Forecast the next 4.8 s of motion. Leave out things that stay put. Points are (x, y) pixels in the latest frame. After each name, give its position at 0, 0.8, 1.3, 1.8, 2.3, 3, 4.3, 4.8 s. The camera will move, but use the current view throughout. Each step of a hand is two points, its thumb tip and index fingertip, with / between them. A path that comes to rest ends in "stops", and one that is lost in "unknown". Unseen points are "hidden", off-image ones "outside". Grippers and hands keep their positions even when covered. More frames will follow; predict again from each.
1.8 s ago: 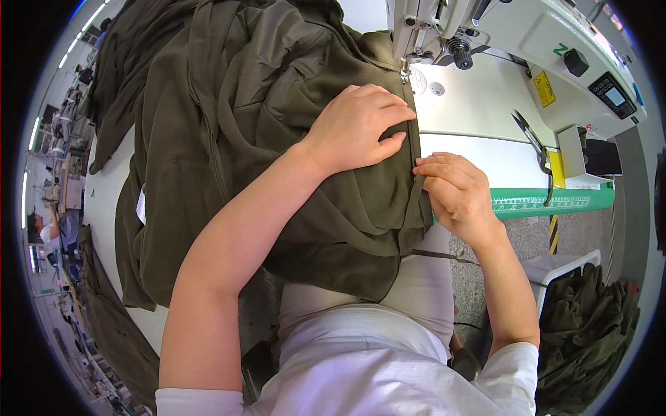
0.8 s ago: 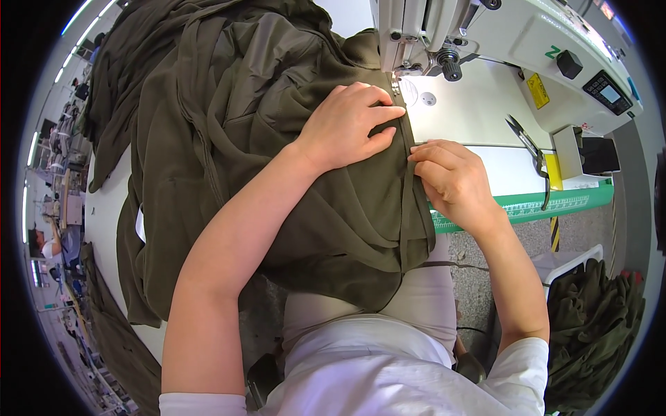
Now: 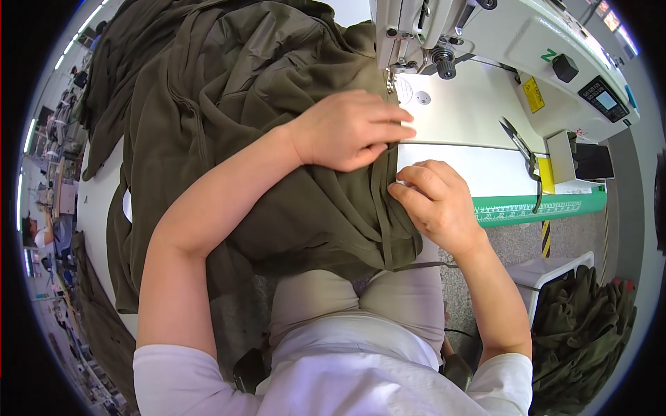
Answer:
olive green fleece jacket: (265, 135) (262, 151) (260, 155) (266, 143) (266, 136) (236, 130) (243, 125) (237, 169)
long olive fabric tape: (380, 198) (423, 224) (409, 209) (406, 207) (407, 197) (419, 208) (423, 229) (423, 229)
left hand: (380, 147)/(404, 134) (408, 304)/(423, 302) (397, 268)/(414, 268) (375, 142)/(390, 125) (375, 133)/(390, 117) (299, 123)/(294, 93) (187, 197)/(166, 160) (104, 141)/(95, 128)
right hand: (411, 198)/(401, 188) (403, 196)/(405, 190) (411, 195)/(415, 193) (411, 198)/(411, 194) (415, 185)/(412, 180) (413, 175)/(405, 168) (384, 244)/(383, 232) (394, 250)/(376, 243)

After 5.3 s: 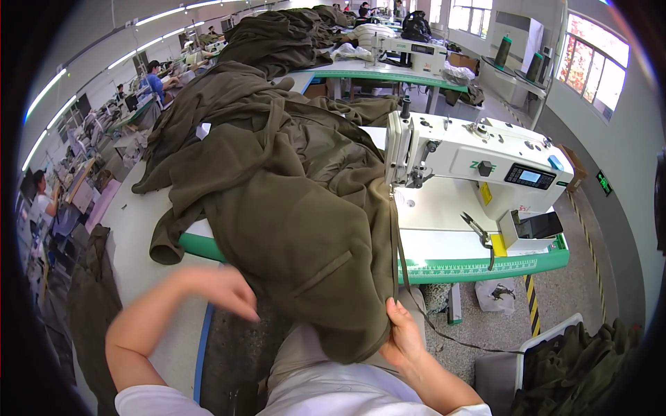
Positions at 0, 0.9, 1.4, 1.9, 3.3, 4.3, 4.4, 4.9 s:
long olive fabric tape: (407, 283) (407, 283) (407, 283) (407, 283) (401, 296) (377, 282) (375, 280) (381, 290)
left hand: (247, 318)/(240, 313) (225, 184)/(230, 156) (235, 338)/(242, 318) (390, 251)/(390, 223) (387, 267)/(396, 256) (384, 258)/(392, 253) (383, 257)/(391, 251) (391, 267)/(400, 259)
right hand: (388, 297)/(370, 293) (403, 295)/(386, 289) (387, 314)/(376, 311) (388, 318)/(378, 315) (452, 388)/(451, 388) (405, 277)/(397, 254) (402, 273)/(394, 251) (401, 266)/(398, 259)

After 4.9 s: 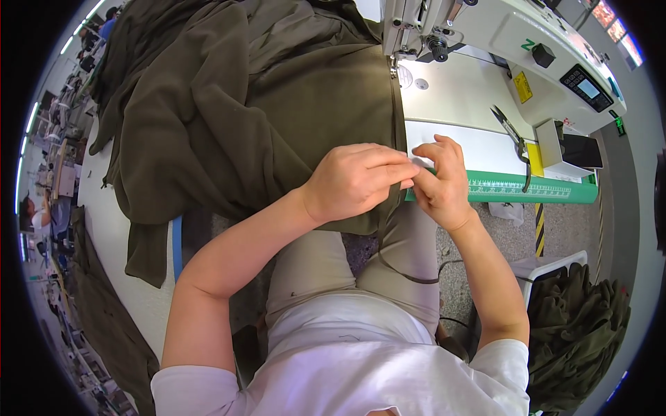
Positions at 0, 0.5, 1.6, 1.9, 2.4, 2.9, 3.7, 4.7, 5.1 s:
olive green fleece jacket: (258, 116) (257, 115) (265, 102) (262, 108) (261, 111) (258, 117) (266, 109) (270, 118) (268, 115)
long olive fabric tape: (384, 213) (387, 198) (387, 169) (372, 181) (382, 216) (404, 214) (405, 182) (385, 185) (390, 193)
left hand: (398, 180)/(411, 171) (391, 175)/(405, 161) (384, 116)/(393, 92) (385, 145)/(404, 123) (393, 175)/(398, 170) (402, 202)/(416, 187) (382, 135)/(399, 106) (322, 110)/(323, 67) (332, 140)/(346, 103)
right hand: (411, 175)/(407, 166) (409, 175)/(406, 166) (412, 151)/(408, 144) (413, 170)/(403, 156) (411, 177)/(408, 167) (411, 175)/(417, 170) (414, 170)/(420, 169) (404, 182)/(399, 170) (408, 180)/(401, 170)

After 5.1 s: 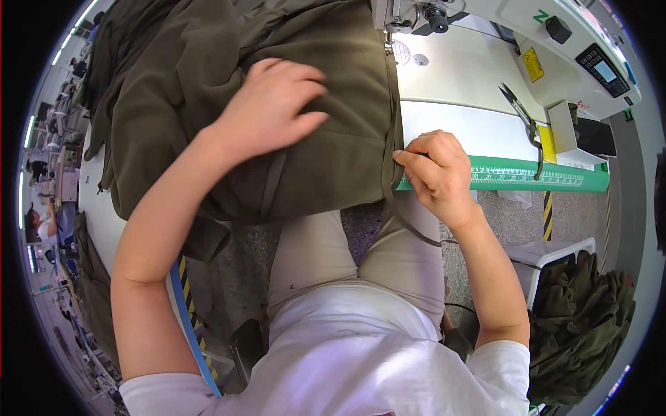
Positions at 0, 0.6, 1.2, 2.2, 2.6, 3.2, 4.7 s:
long olive fabric tape: (388, 182) (410, 164) (410, 170) (406, 154) (404, 165) (409, 172) (409, 153)
left hand: (322, 126)/(336, 84) (385, 233)/(398, 233) (387, 123)/(392, 92) (377, 95)/(387, 70) (384, 127)/(401, 115) (398, 153)/(403, 133) (384, 107)/(386, 93)
right hand: (409, 167)/(400, 157) (408, 163)/(406, 158) (414, 165)/(414, 163) (411, 135)/(409, 129) (411, 157)/(405, 148) (413, 155)/(412, 150) (413, 133)/(407, 128)

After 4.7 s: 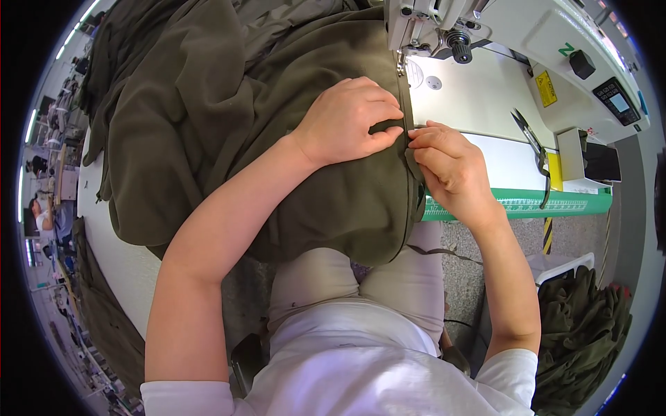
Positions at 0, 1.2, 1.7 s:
long olive fabric tape: (418, 182) (414, 194) (413, 169)
left hand: (394, 132)/(396, 117) (388, 114)/(398, 97) (373, 238)/(379, 234)
right hand: (422, 161)/(417, 156) (421, 177)/(414, 170) (422, 183)/(418, 178)

